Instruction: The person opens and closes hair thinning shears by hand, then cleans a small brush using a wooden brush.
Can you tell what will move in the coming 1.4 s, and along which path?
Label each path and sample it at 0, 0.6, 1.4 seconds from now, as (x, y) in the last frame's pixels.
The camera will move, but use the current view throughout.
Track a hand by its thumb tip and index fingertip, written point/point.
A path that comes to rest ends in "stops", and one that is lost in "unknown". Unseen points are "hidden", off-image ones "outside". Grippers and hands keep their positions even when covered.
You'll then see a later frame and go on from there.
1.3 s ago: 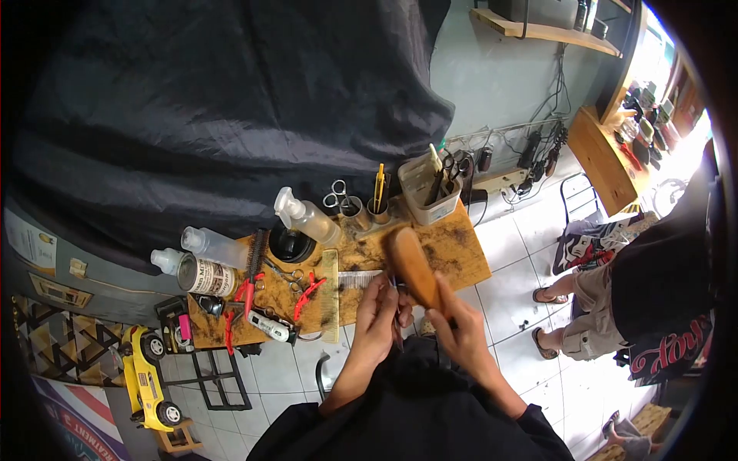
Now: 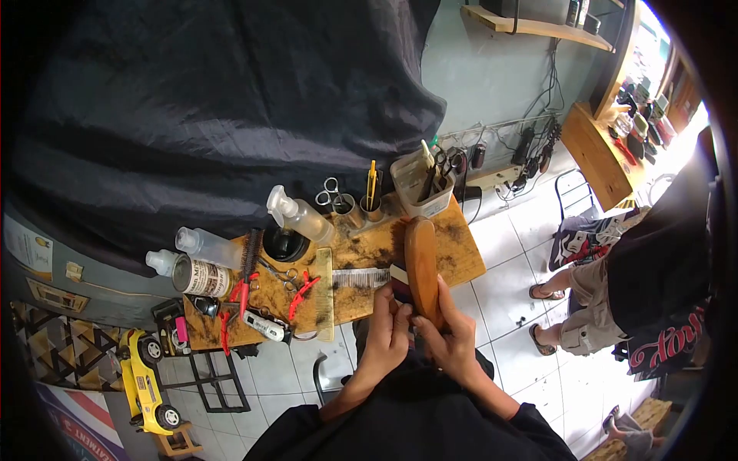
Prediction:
large wooden brush: (423, 272) (428, 273) (403, 266)
left hand: (403, 305)/(399, 287) (382, 293)/(392, 284) (375, 283)/(391, 283)
right hand: (419, 321)/(438, 275) (424, 327)/(446, 281) (411, 308)/(424, 268)

